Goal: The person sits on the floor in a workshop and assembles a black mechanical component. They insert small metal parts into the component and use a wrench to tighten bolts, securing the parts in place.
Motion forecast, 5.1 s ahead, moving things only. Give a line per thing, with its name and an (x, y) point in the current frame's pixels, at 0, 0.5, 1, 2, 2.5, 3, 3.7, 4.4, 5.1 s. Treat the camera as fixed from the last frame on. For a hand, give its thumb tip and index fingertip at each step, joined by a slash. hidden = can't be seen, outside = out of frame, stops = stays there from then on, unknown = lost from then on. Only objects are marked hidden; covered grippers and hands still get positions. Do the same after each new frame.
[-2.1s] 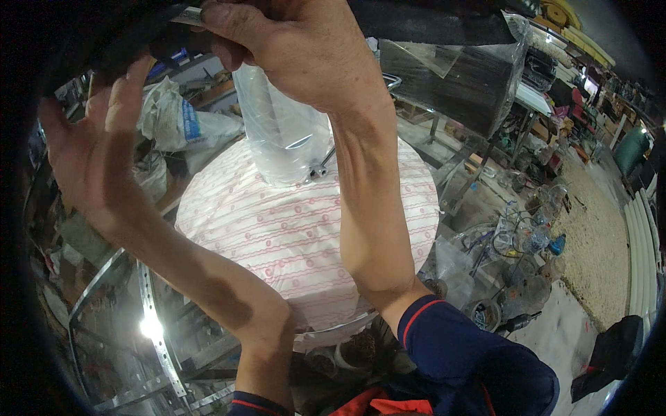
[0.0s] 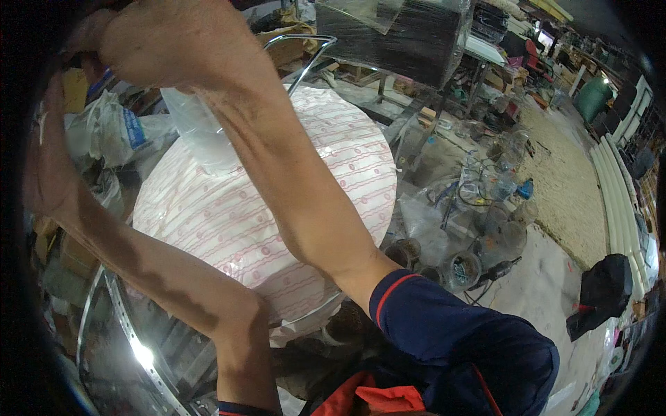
silver metal wrench: hidden hidden hidden (100, 80) (95, 82) outside (111, 48) (132, 23) (102, 71)

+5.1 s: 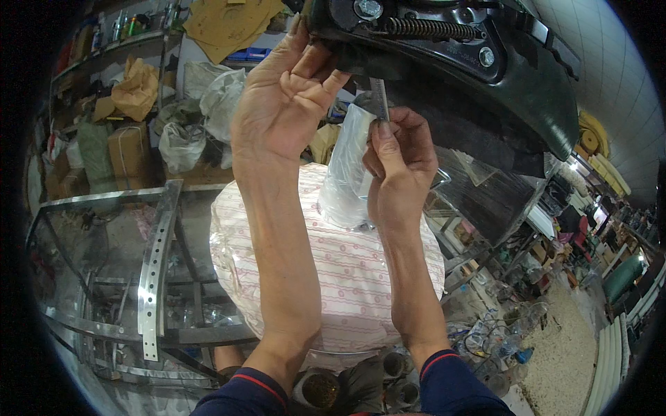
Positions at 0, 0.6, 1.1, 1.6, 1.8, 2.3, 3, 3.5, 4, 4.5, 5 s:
silver metal wrench: (381, 114) (402, 113) (347, 109) (390, 106) (415, 97) (336, 113) (392, 105) (420, 114) (408, 119) (398, 120) (389, 112)
left hand: (275, 38)/(304, 27) (279, 37)/(305, 25) (263, 36)/(301, 25) (273, 30)/(314, 11) (280, 24)/(321, 5) (281, 53)/(301, 25) (258, 37)/(294, 15) (255, 44)/(290, 27) (280, 35)/(302, 21) (269, 41)/(287, 25) (278, 46)/(288, 24)
right hand: (382, 125)/(388, 117) (402, 126)/(404, 117) (340, 117)/(350, 107) (387, 114)/(391, 100) (416, 107)/(415, 89) (337, 127)/(340, 113) (402, 111)/(396, 96) (441, 107)/(426, 109) (414, 133)/(409, 110) (395, 134)/(392, 120) (392, 121)/(387, 102)

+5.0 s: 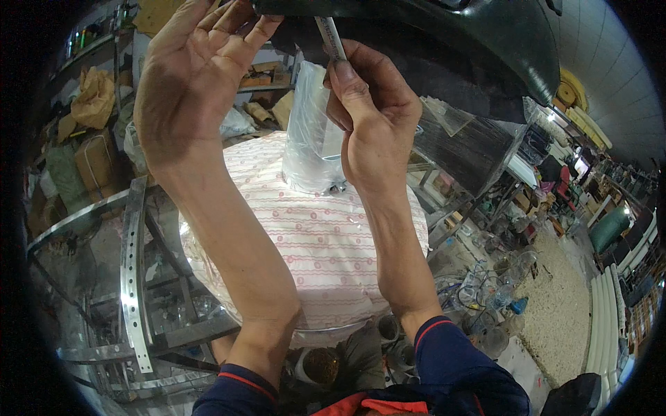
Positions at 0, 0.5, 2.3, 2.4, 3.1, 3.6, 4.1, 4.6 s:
silver metal wrench: (337, 56) (316, 61) (359, 38) (360, 35) (366, 37) (258, 80) (354, 44) (397, 41)
left hand: (204, 9)/outside (187, 8)/outside (206, 3)/outside (208, 1)/outside outside (208, 11)/outside (241, 7)/outside outside
right hand: (342, 65)/(335, 46) (317, 75)/(313, 57) (364, 39)/(350, 30) (368, 37)/(353, 28) (374, 42)/(352, 46) (266, 86)/(248, 78) (364, 50)/(342, 51) (413, 42)/(397, 42)

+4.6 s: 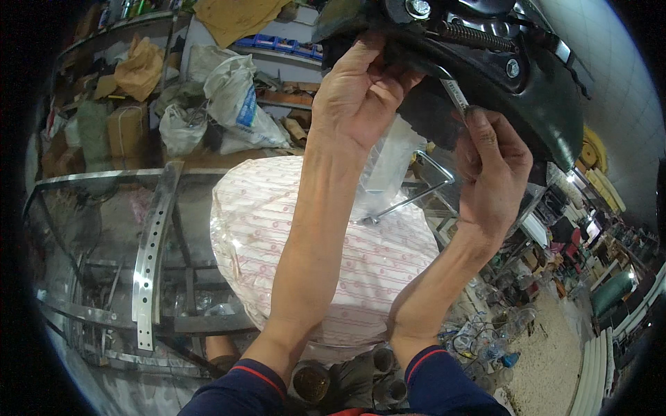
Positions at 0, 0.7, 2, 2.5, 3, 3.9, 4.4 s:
silver metal wrench: (462, 108) (465, 111) (452, 106) (447, 105) (426, 100) (418, 100) (381, 112)
left hand: (359, 36)/(386, 27) (347, 42)/(354, 41) (346, 30)/(369, 17) (323, 22)/(373, 14) (302, 2)/(374, 17) (342, 45)/(334, 1) (335, 83)/outside
right hand: (475, 113)/(461, 108) (481, 116)/(469, 112) (457, 117)/(452, 107) (451, 111)/(442, 104) (430, 104)/(419, 96) (421, 110)/(412, 108) (385, 130)/(374, 128)

